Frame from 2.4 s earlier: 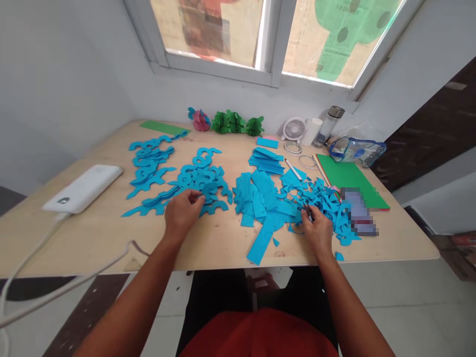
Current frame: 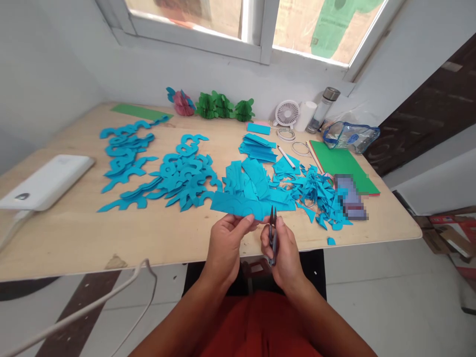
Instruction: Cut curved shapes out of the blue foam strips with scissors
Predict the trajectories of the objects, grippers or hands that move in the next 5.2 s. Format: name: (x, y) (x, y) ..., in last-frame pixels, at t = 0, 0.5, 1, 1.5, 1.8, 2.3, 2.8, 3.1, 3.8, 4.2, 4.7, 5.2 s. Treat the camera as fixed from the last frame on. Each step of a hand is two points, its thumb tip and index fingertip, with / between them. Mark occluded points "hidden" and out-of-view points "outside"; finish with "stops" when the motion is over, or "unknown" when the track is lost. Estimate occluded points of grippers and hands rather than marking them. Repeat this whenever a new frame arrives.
small black scissors: (273, 234) (267, 242) (267, 239) (268, 238) (268, 236) (267, 238) (267, 236) (266, 234) stops
left hand: (256, 216)/(253, 218) (259, 216)/(255, 219) (262, 217)/(258, 220) (263, 216)/(259, 217) (263, 217)/(259, 218) (263, 219)/(259, 218) (262, 220)/(258, 220) (262, 220)/(257, 220) (265, 218)/(261, 222) (265, 219)/(263, 223) (262, 219)/(261, 223) (267, 219)/(263, 226)
right hand: (276, 218)/(264, 225) (271, 222)/(260, 241) (273, 221)/(264, 248) (273, 219)/(264, 249) (273, 220)/(265, 250) (273, 220)/(263, 252) (273, 222)/(264, 253) (273, 222)/(264, 250) (270, 224)/(259, 243) (270, 223)/(258, 240) (268, 224)/(258, 243) (274, 221)/(262, 239)

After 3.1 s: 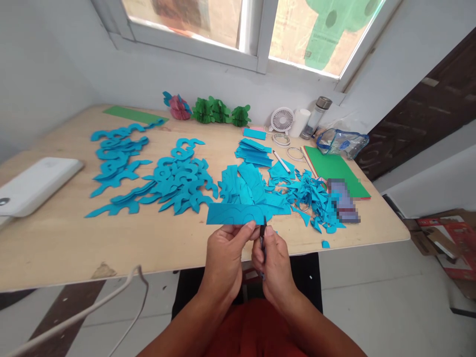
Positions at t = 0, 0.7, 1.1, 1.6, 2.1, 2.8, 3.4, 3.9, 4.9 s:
small black scissors: (263, 238) (262, 236) (263, 236) (262, 237) (265, 236) (278, 226) (276, 227) (267, 229) (263, 242)
blue foam strip with traced curves: (239, 214) (238, 215) (239, 214) (238, 213) (243, 213) (259, 206) (255, 201) (244, 204) (239, 216)
left hand: (259, 223)/(254, 224) (261, 222)/(258, 226) (261, 223)/(260, 226) (259, 223)/(258, 227) (264, 223)/(259, 229) (278, 216)/(273, 223) (274, 208)/(270, 217) (261, 211)/(260, 220) (259, 226)/(256, 238)
right hand: (269, 225)/(260, 254) (266, 228)/(255, 246) (266, 226)/(255, 243) (265, 227)/(254, 246) (271, 225)/(258, 243) (283, 217)/(269, 234) (280, 213)/(268, 231) (270, 216)/(258, 234) (266, 229)/(254, 250)

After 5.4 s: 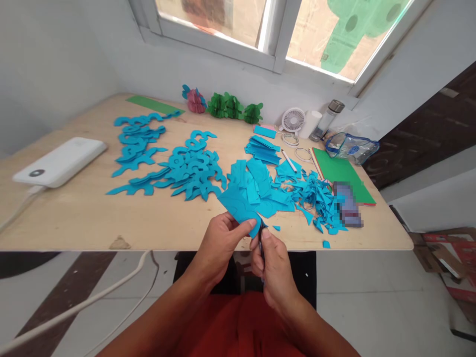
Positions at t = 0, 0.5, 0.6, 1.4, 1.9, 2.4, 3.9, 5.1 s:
small black scissors: (260, 239) (261, 241) (261, 240) (261, 236) (261, 237) (262, 236) (263, 235) (241, 226)
blue foam strip with traced curves: (241, 208) (243, 210) (243, 210) (249, 206) (250, 207) (251, 208) (258, 208) (230, 196)
left hand: (260, 221)/(260, 224) (259, 223)/(257, 228) (259, 223)/(257, 227) (262, 222)/(260, 226) (264, 223)/(261, 228) (263, 224)/(261, 229) (262, 220)/(254, 229) (236, 210)/(234, 219)
right hand: (265, 228)/(252, 248) (265, 228)/(254, 250) (264, 228)/(253, 251) (265, 226)/(253, 247) (266, 227)/(253, 248) (266, 227)/(254, 248) (268, 228)/(258, 252) (244, 216)/(234, 238)

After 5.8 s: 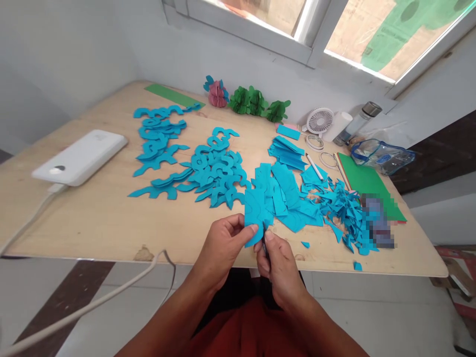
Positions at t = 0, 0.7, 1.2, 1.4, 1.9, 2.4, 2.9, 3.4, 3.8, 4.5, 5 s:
small black scissors: (265, 242) (271, 249) (277, 250) (280, 250) (284, 255) (286, 254) (290, 259) (293, 257) (293, 255) (303, 258) (308, 262)
blue foam strip with traced curves: (255, 212) (265, 217) (272, 217) (275, 218) (280, 224) (283, 227) (288, 236) (289, 240) (290, 241) (299, 250) (299, 252)
left hand: (261, 226)/(256, 238) (269, 234)/(263, 244) (278, 233)/(270, 243) (281, 234)/(274, 244) (284, 238)/(273, 249) (285, 240)/(275, 248) (289, 247)/(279, 255) (288, 247)/(282, 254) (290, 248)/(282, 254) (300, 256)/(290, 261) (305, 258)/(291, 266)
right hand: (268, 229)/(257, 253) (273, 239)/(265, 263) (279, 241)/(271, 263) (283, 241)/(274, 263) (285, 244)/(277, 267) (289, 247)/(281, 271) (293, 251)/(285, 274) (295, 255)/(289, 276) (296, 256)/(290, 276) (307, 258)/(304, 279) (306, 258)/(300, 278)

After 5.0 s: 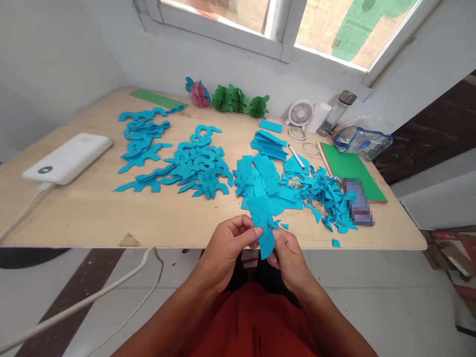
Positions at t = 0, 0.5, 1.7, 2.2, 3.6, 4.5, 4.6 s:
small black scissors: (274, 235) hidden hidden hidden (270, 234) (265, 236) (265, 236)
blue foam strip with traced curves: (263, 224) (261, 224) (265, 227) (264, 228) (261, 234) (258, 243) (258, 243)
left hand: (267, 229)/(256, 237) (269, 230)/(263, 241) (274, 232)/(267, 245) (273, 234)/(266, 243) (269, 231)/(270, 233) (267, 233)/(266, 236) (266, 233)/(264, 238)
right hand: (271, 230)/(269, 250) (271, 229)/(271, 253) (270, 230)/(269, 257) (270, 231)/(265, 256) (271, 232)/(270, 256) (269, 236)/(270, 260) (267, 237)/(269, 261)

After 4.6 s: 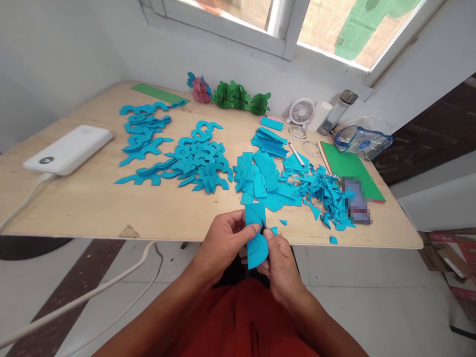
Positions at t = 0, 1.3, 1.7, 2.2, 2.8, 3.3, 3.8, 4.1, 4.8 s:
blue foam strip with traced curves: (257, 235) (255, 237) (254, 238) (251, 238) (251, 238) (250, 237) (249, 238) (249, 239) (250, 252)
left hand: (265, 226)/(262, 231) (265, 227)/(259, 233) (262, 225)/(257, 232) (263, 225)/(255, 233) (262, 226)/(258, 231) (264, 225)/(258, 232) (262, 223)/(252, 232) (262, 224)/(253, 232) (265, 233)/(254, 241)

